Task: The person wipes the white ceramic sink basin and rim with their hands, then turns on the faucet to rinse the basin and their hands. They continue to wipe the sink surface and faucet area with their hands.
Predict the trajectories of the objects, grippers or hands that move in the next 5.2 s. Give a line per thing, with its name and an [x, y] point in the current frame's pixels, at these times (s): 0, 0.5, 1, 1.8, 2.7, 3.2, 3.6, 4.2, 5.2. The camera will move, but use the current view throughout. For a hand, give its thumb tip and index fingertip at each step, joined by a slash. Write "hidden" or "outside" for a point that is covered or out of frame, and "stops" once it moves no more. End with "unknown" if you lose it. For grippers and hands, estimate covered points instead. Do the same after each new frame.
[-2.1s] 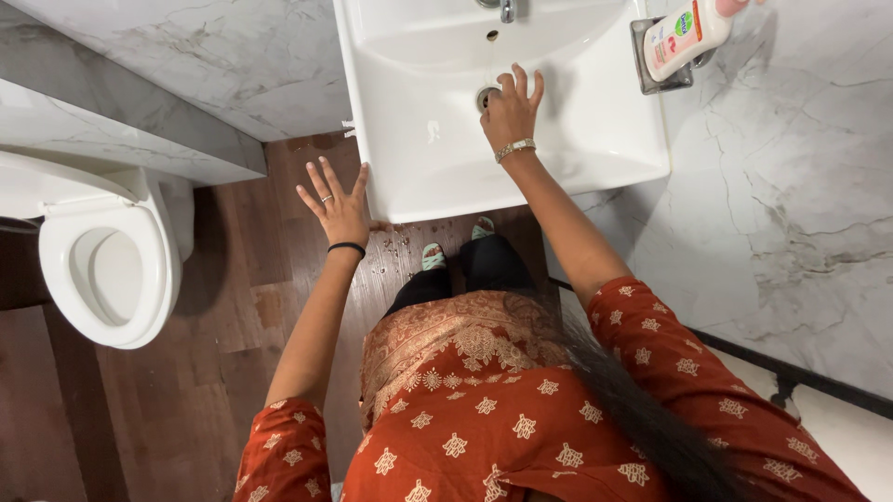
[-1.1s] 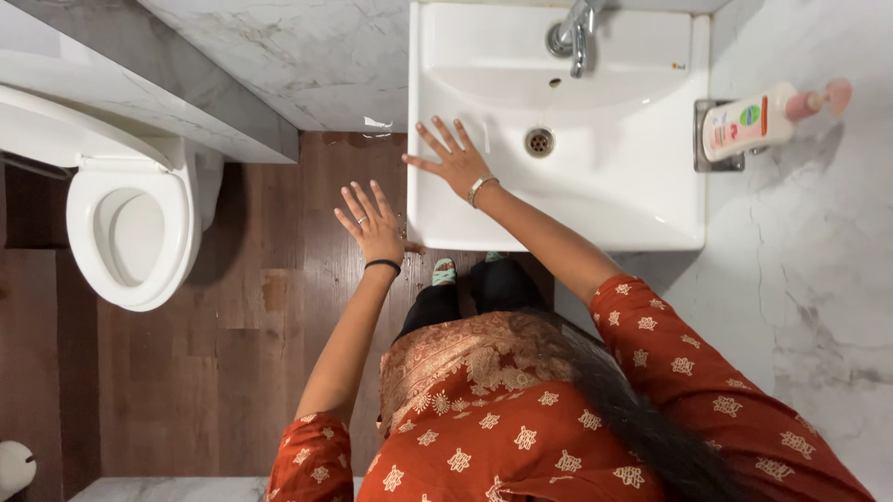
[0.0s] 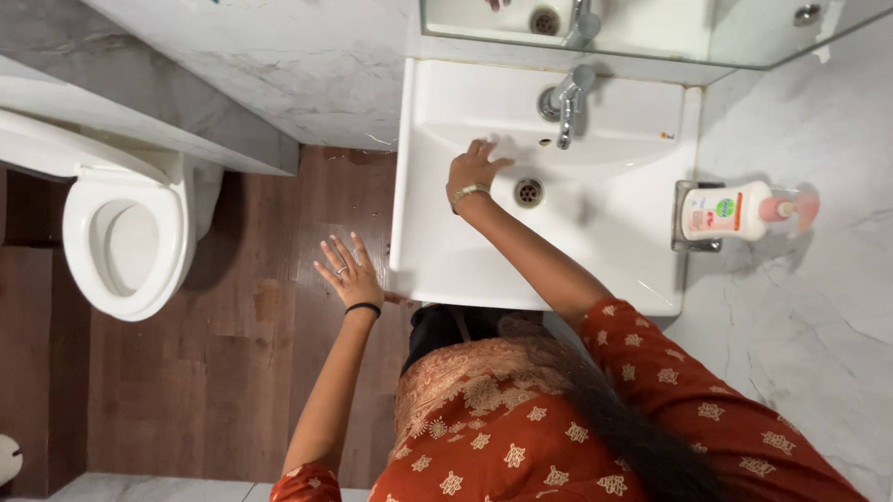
left hand: [401, 300]/[350, 235] [400, 310]/[354, 236] [394, 302]/[352, 233] [401, 310]/[350, 238] [411, 226]/[394, 203] [390, 205]/[395, 215] stops
right hand: [465, 179]/[472, 170] [553, 206]/[593, 152] [589, 174]/[581, 120] [590, 154]/[564, 114] [559, 208]/[567, 201] [570, 164]/[584, 120] [546, 169]/[576, 139] [531, 227]/[559, 211] [552, 153]/[599, 93]

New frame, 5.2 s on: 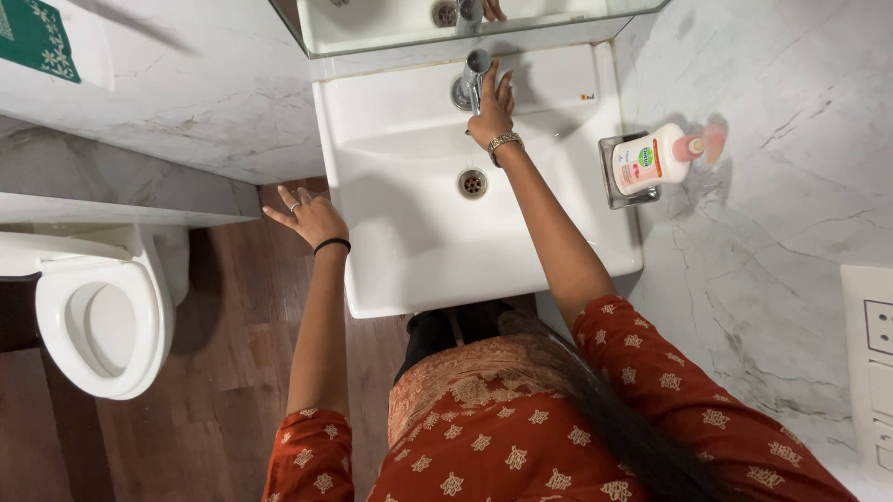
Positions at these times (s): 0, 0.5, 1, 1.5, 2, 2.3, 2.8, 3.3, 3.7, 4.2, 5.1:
right hand: [473, 129]/[499, 59] [482, 120]/[493, 59] [486, 190]/[498, 194] [438, 153]/[443, 92] [450, 138]/[464, 81] [445, 141]/[443, 83] [437, 135]/[438, 76] [439, 122]/[444, 64] [438, 146]/[447, 94] [463, 183]/[456, 185] [475, 90]/[497, 55]

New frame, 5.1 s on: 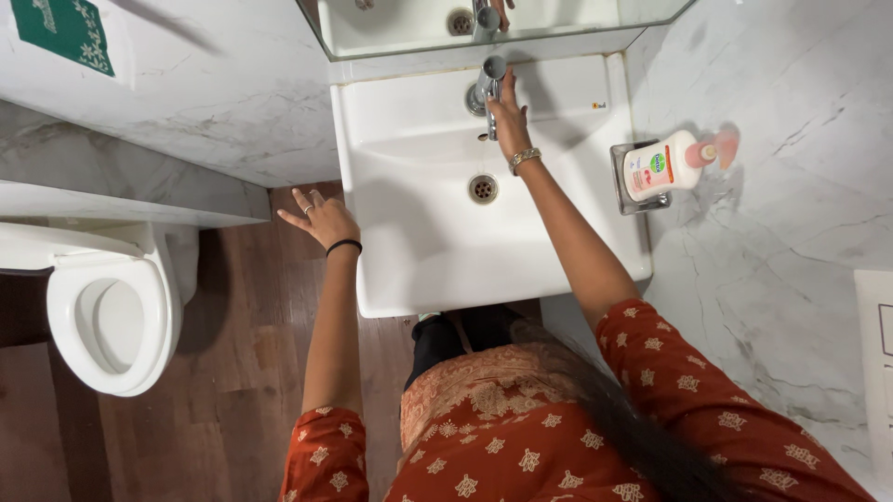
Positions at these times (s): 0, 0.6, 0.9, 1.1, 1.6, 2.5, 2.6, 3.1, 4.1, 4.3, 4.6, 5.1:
right hand: [489, 98]/[512, 65] [496, 100]/[509, 82] [494, 101]/[503, 84] [520, 74]/[509, 67] [522, 45]/[485, 60] [532, 88]/[513, 113] [530, 112]/[520, 131] [495, 202]/[514, 192] [464, 100]/[484, 51] [473, 101]/[491, 58] [471, 106]/[484, 67] [462, 168]/[470, 162]

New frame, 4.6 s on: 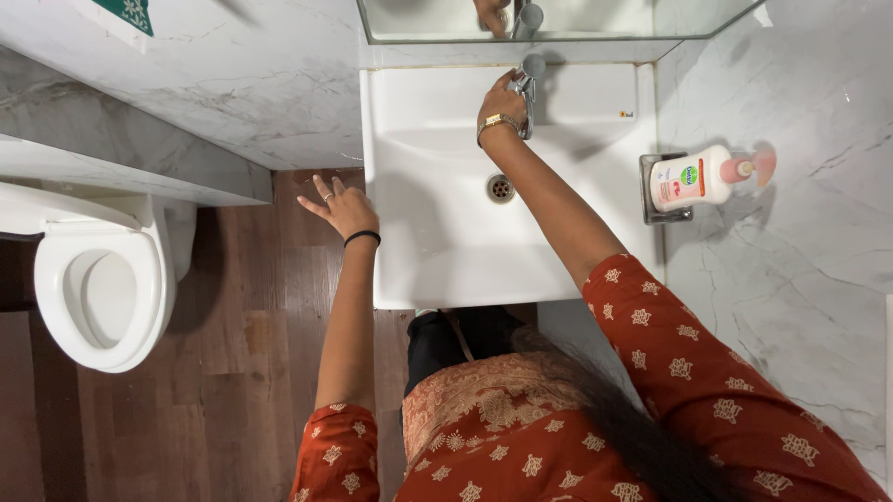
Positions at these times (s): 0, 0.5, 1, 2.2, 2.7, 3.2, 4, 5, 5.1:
left hand: [358, 203]/[364, 212] [360, 201]/[367, 212] [361, 204]/[367, 212] [359, 208]/[364, 216] [358, 205]/[364, 213] [357, 206]/[364, 214] [359, 204]/[366, 212] [383, 200]/[378, 205] [423, 190]/[417, 183]
right hand: [497, 104]/[516, 67] [484, 167]/[492, 162] [511, 220]/[518, 206] [536, 110]/[546, 91] [523, 196]/[538, 172] [541, 119]/[536, 81] [464, 143]/[503, 103] [490, 212]/[511, 186] [509, 189]/[524, 185]

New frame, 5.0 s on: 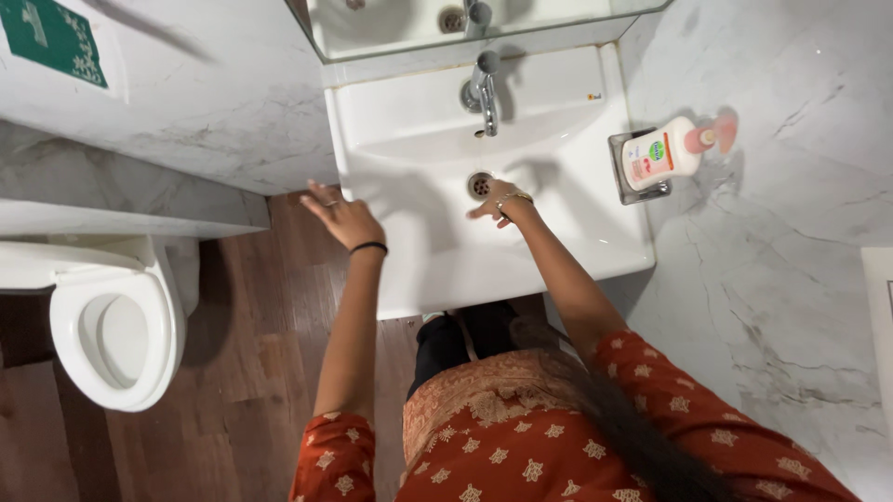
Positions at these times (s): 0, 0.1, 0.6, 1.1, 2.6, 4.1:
left hand: [360, 217]/[356, 223] [397, 201]/[390, 195] [455, 145]/[465, 121] [445, 154]/[454, 133] [489, 68]/[465, 70] [415, 153]/[405, 156]
right hand: [468, 212]/[487, 184] [484, 187]/[499, 180] [513, 157]/[502, 97] [486, 132]/[496, 89] [489, 120]/[515, 106] [474, 170]/[477, 117]

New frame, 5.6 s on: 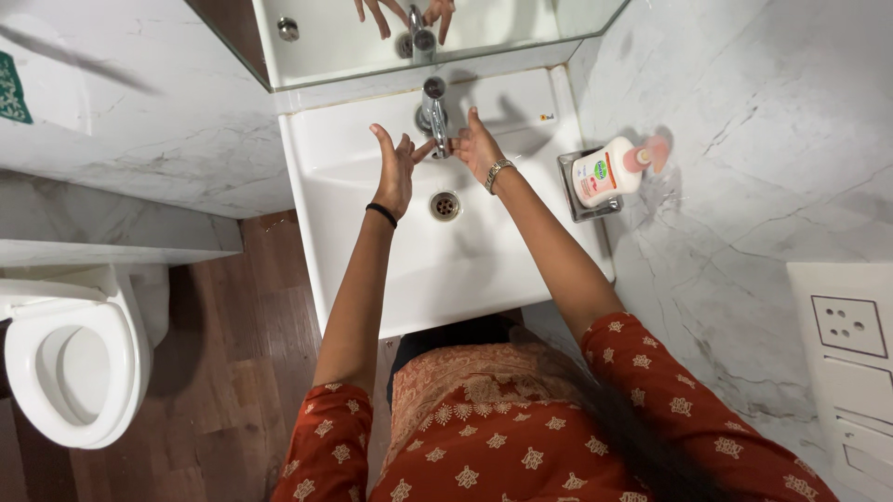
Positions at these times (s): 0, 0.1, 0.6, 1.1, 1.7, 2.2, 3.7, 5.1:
left hand: [374, 129]/[401, 137] [367, 132]/[395, 138] [347, 135]/[384, 136] [361, 128]/[427, 126] [378, 134]/[443, 132] [373, 152]/[433, 153] [414, 194]/[413, 181] [442, 174]/[438, 152]
right hand: [474, 106]/[462, 131] [476, 107]/[457, 132] [482, 114]/[441, 139] [505, 162]/[470, 189] [528, 159]/[482, 179] [522, 160]/[477, 178] [451, 150]/[444, 148] [469, 178]/[475, 175]

